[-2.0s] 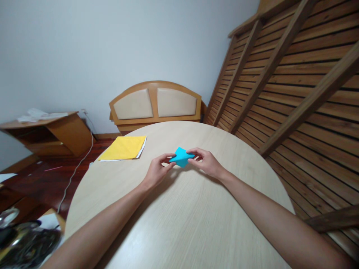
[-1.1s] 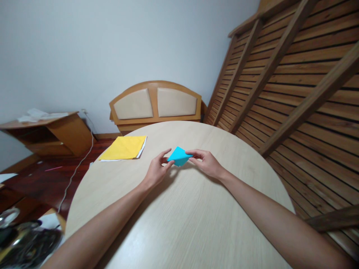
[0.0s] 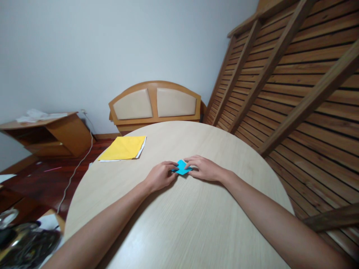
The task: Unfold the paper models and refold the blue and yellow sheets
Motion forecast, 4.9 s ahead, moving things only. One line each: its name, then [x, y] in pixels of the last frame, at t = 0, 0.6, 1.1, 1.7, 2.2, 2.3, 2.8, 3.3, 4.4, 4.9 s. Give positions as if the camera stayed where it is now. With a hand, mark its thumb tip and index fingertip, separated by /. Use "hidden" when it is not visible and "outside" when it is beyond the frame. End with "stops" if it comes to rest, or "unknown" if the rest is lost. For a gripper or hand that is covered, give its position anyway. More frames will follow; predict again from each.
left hand: [176, 174]/[180, 172] [180, 177]/[182, 175] [179, 176]/[183, 174] [180, 177]/[182, 175] [179, 175]/[181, 176] [179, 175]/[181, 175] [176, 171]/[180, 169] [176, 170]/[182, 163] [179, 173]/[183, 171] [179, 175]/[182, 172]
right hand: [189, 173]/[184, 172] [188, 176]/[180, 170] [188, 175]/[182, 172] [189, 175]/[185, 175] [187, 174]/[185, 176] [187, 173]/[183, 175] [188, 168]/[185, 170] [187, 167]/[179, 163] [185, 172]/[177, 170] [187, 170]/[178, 169]

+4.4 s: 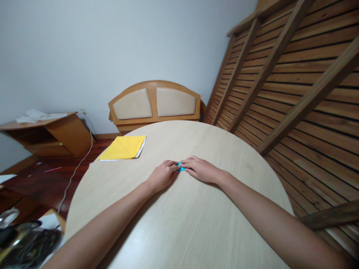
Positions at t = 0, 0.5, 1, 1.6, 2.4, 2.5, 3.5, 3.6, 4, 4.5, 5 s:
left hand: [178, 171]/[182, 169] [178, 174]/[181, 170] [180, 174]/[180, 171] [179, 174]/[181, 170] [178, 174]/[183, 172] [177, 174]/[184, 172] [177, 173]/[182, 173] [178, 173]/[182, 172] [178, 174]/[181, 174] [182, 180]/[180, 174] [180, 175]/[179, 172]
right hand: [184, 170]/[176, 169] [185, 169]/[177, 167] [192, 171]/[194, 174] [184, 174]/[181, 165] [181, 171]/[188, 169] [180, 173]/[187, 169] [188, 179]/[188, 162] [190, 179]/[190, 162] [188, 178]/[185, 162] [189, 169]/[185, 166] [187, 170]/[187, 170]

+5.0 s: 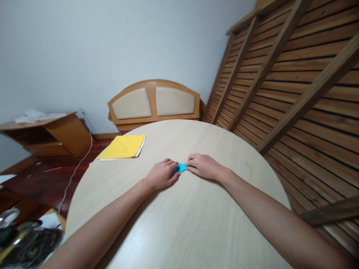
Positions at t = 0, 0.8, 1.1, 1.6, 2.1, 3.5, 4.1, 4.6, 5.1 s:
left hand: [179, 174]/[178, 171] [177, 172]/[178, 170] [177, 171]/[178, 170] [178, 170]/[179, 168] [178, 170]/[179, 168] [179, 170]/[178, 165] [179, 172]/[183, 164] [181, 173]/[185, 166] [180, 171]/[184, 159]
right hand: [186, 168]/[186, 168] [185, 169]/[185, 169] [184, 169]/[185, 169] [183, 169]/[185, 169] [183, 167]/[184, 168] [186, 163]/[181, 161] [187, 163]/[180, 163] [183, 163]/[182, 164] [183, 163]/[182, 160]

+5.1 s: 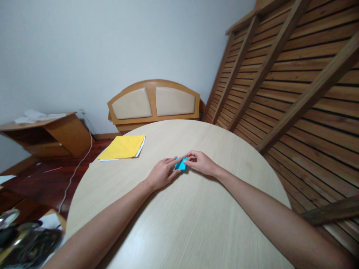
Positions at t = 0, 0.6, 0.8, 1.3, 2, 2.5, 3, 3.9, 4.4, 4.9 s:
left hand: [180, 171]/[184, 159] [178, 168]/[176, 152] [180, 168]/[178, 155] [179, 167]/[177, 158] [181, 167]/[177, 161] [180, 173]/[179, 167] [180, 173]/[179, 172] [181, 170]/[178, 175] [181, 167]/[178, 172] [179, 167]/[179, 169]
right hand: [183, 163]/[182, 160] [182, 163]/[187, 157] [181, 163]/[187, 157] [181, 166]/[182, 160] [179, 167]/[179, 161] [179, 166]/[181, 168] stops

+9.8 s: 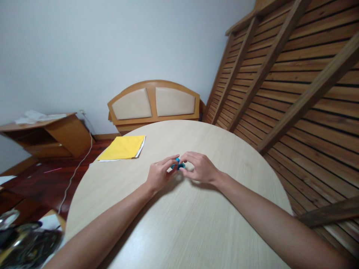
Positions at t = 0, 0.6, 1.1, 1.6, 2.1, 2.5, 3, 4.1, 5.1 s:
left hand: [177, 167]/[180, 165] [177, 166]/[180, 165] [176, 166]/[180, 165] [176, 166]/[180, 165] [174, 165]/[177, 162] [170, 160]/[170, 159] [178, 171]/[173, 149] [178, 162]/[171, 158] [178, 166]/[178, 163]
right hand: [182, 168]/[179, 166] [181, 166]/[180, 167] [182, 166]/[179, 164] [181, 166]/[179, 167] [181, 164]/[180, 165] [183, 161]/[182, 161] [184, 158]/[183, 159] [179, 164]/[177, 156] [185, 166]/[180, 165]

